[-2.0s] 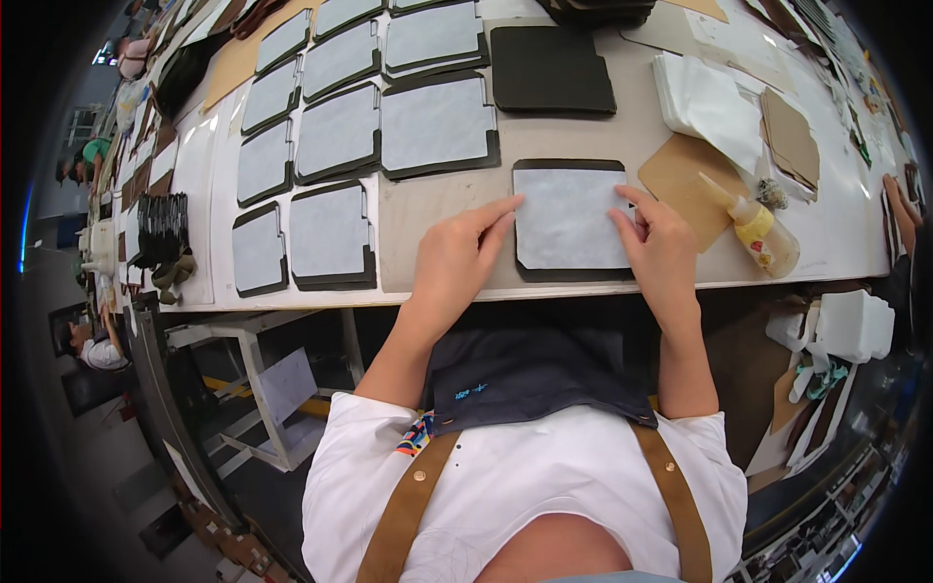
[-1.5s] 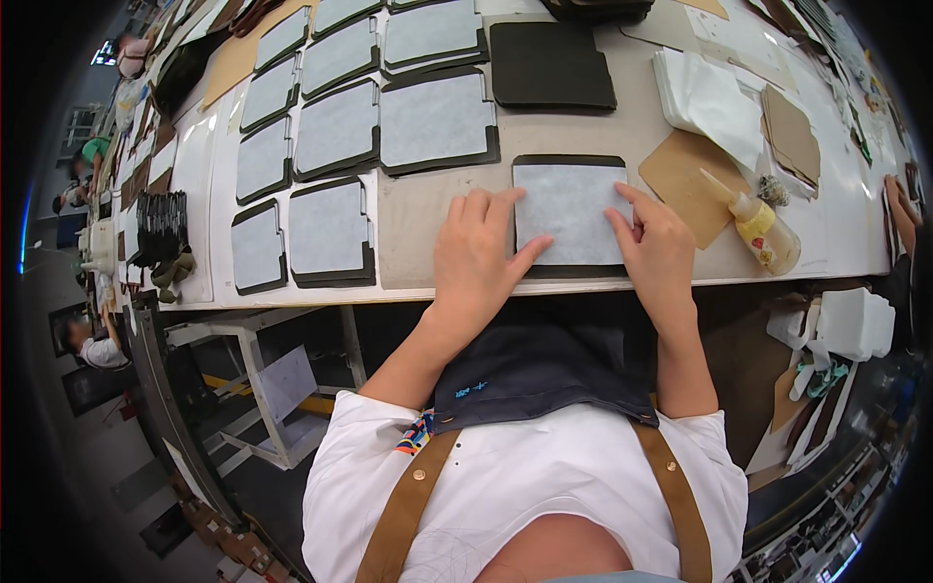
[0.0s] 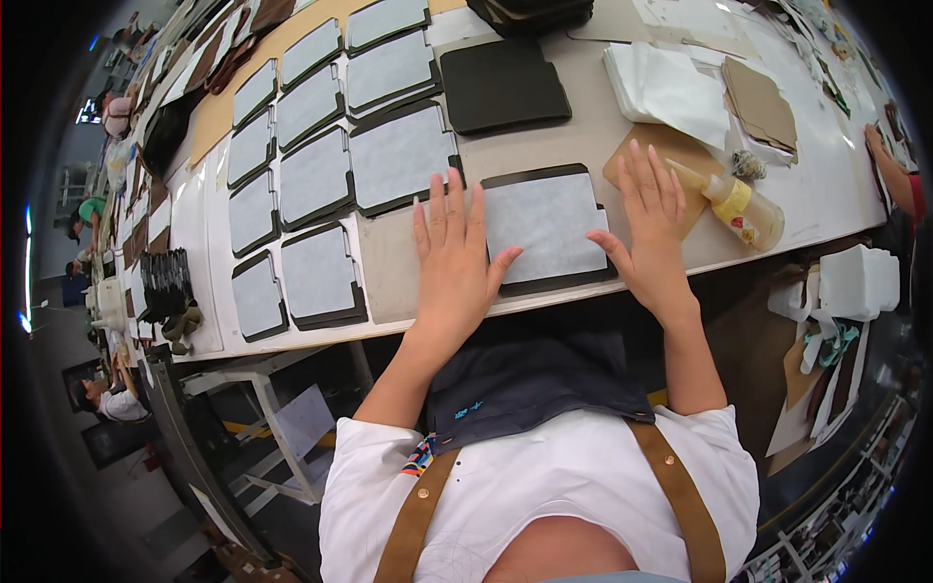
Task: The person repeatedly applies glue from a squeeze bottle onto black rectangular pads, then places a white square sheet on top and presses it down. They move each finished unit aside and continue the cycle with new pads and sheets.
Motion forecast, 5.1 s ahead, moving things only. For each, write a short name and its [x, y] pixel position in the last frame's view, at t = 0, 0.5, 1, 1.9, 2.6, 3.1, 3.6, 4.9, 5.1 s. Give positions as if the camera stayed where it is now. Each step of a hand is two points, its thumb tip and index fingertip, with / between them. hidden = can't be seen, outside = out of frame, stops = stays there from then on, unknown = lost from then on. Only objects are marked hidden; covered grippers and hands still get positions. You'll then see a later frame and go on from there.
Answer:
white square sheet: [544, 229] [525, 226] [531, 227] [545, 226] [548, 230] [552, 231] [551, 230] [256, 300] [256, 300]
black rectangular pad: [545, 230] [545, 230] [545, 230] [545, 230] [542, 230] [544, 231] [546, 230] [257, 300] [257, 300]
left hand: [522, 253]/[481, 186] [627, 296]/[605, 205] [542, 353]/[516, 245] [537, 300]/[519, 228] [494, 234]/[469, 187] [487, 232]/[464, 185] [481, 229]/[464, 184] [285, 275]/[268, 263] [369, 243]/[357, 219]
right hand: [584, 231]/[618, 159] [640, 214]/[648, 170] [595, 304]/[583, 271] [574, 241]/[560, 212] [539, 181]/[533, 173] [523, 179]/[528, 173] [519, 178]/[522, 171] [777, 211]/[795, 195] [768, 225]/[770, 211]

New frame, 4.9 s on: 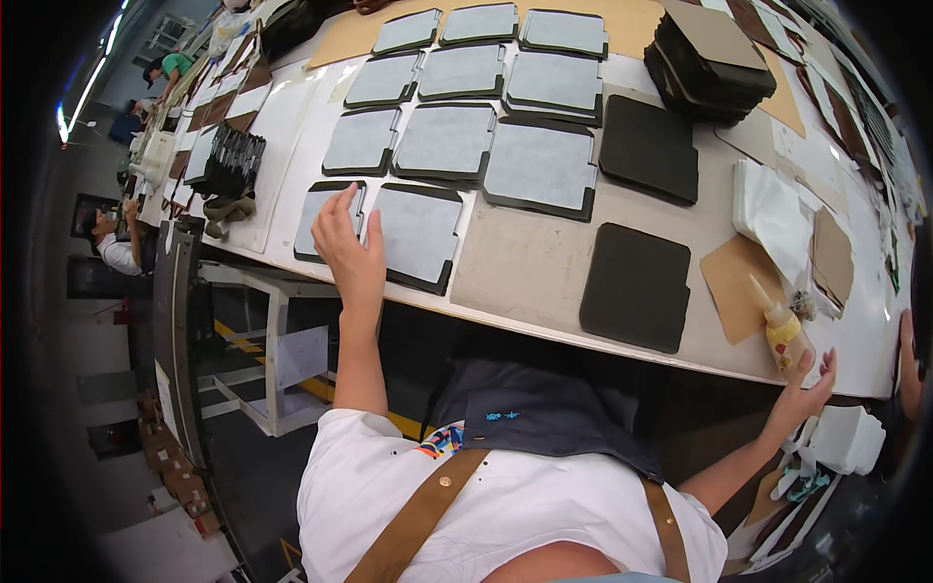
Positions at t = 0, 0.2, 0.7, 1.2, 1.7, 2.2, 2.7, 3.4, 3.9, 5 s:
glue squeeze bottle with yellow band: [787, 341] [788, 343] [789, 340] [754, 325] [752, 324] [752, 325] [746, 329] [696, 317] [666, 289] [686, 266]
left hand: [375, 212]/[364, 193] [481, 225]/[483, 198] [574, 292]/[591, 269] [576, 293]/[591, 268] [576, 291]/[591, 269] [575, 291]/[590, 268] [564, 281]/[580, 264] [564, 281]/[580, 266] [560, 280]/[577, 262] [552, 275]/[568, 261]
right hand: [811, 352]/[829, 345] [797, 361]/[803, 350] [802, 364]/[816, 333] [754, 339]/[795, 323] [750, 339]/[792, 323] [746, 339]/[791, 325] [735, 345]/[787, 329] [670, 334]/[741, 315] [648, 328]/[727, 277] [706, 286]/[725, 222]

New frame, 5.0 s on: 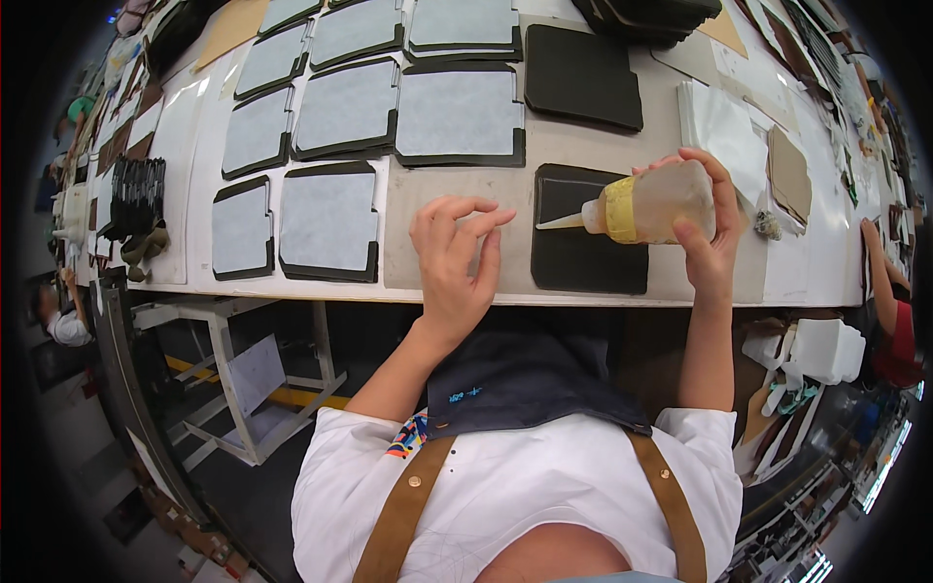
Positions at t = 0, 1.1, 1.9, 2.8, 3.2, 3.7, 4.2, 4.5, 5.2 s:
glue squeeze bottle with yellow band: [650, 206] [736, 195] [734, 226] [734, 251] [733, 271] [731, 323] [697, 359] [679, 361] [653, 332]
right hand: [670, 222]/[681, 150] [770, 210]/[766, 163] [765, 252]/[765, 180] [762, 282]/[763, 203] [762, 305]/[760, 216] [761, 355]/[765, 302] [687, 391]/[745, 357] [653, 393]/[731, 362] [674, 402]/[713, 303]

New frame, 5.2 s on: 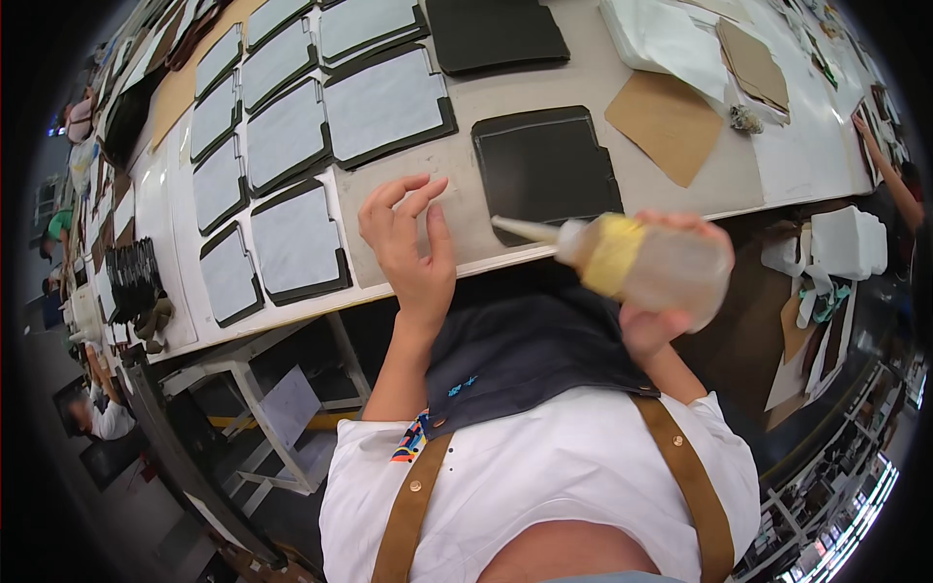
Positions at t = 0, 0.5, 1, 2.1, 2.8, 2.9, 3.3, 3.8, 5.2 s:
glue squeeze bottle with yellow band: [641, 262] [733, 164] stops
white square sheet: [676, 45] [676, 45] [673, 31] [845, 66] [579, 193] [578, 197] [555, 187] [549, 181] [542, 180]
left hand: [436, 210]/[442, 185] [435, 207]/[444, 187] [441, 209]/[449, 189] [701, 73]/[688, 51] [523, 155]/[534, 164] [522, 172]/[522, 156] [511, 209]/[488, 150] [506, 201]/[493, 165] [504, 205]/[489, 168]
right hand: [679, 335]/[702, 215] [764, 160]/[787, 146] [662, 52]/[669, 55] [853, 91]/[849, 81] [623, 164]/[618, 162] [623, 169]/[615, 169] [593, 165]/[599, 165] [581, 157]/[598, 158] [589, 165]/[589, 142]

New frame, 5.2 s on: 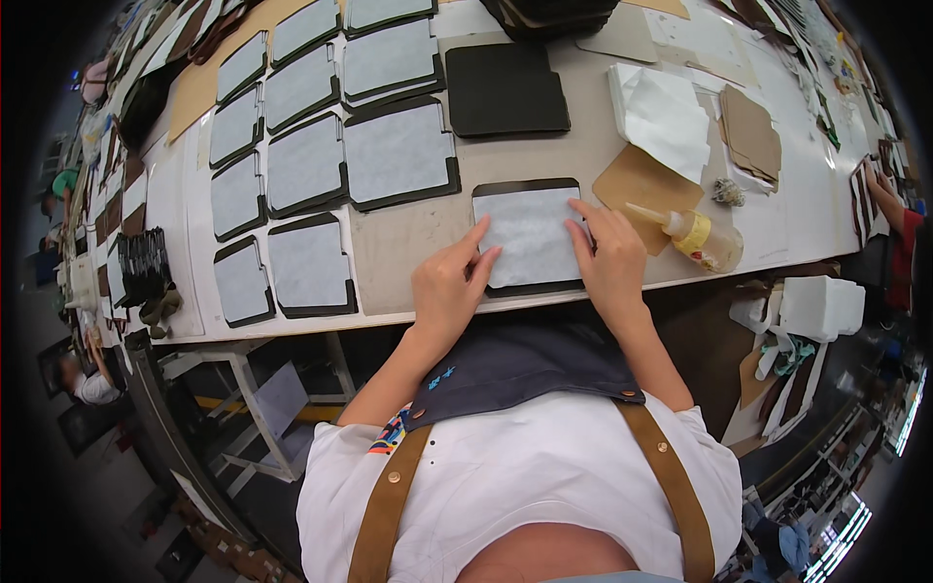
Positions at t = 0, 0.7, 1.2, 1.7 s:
left hand: [494, 254]/[485, 220] [479, 242]/[480, 217] [483, 251]/[476, 207] [530, 275]/[493, 199]
right hand: [573, 227]/[575, 207] [572, 229]/[576, 205] [590, 222]/[600, 191] [576, 248]/[582, 199]

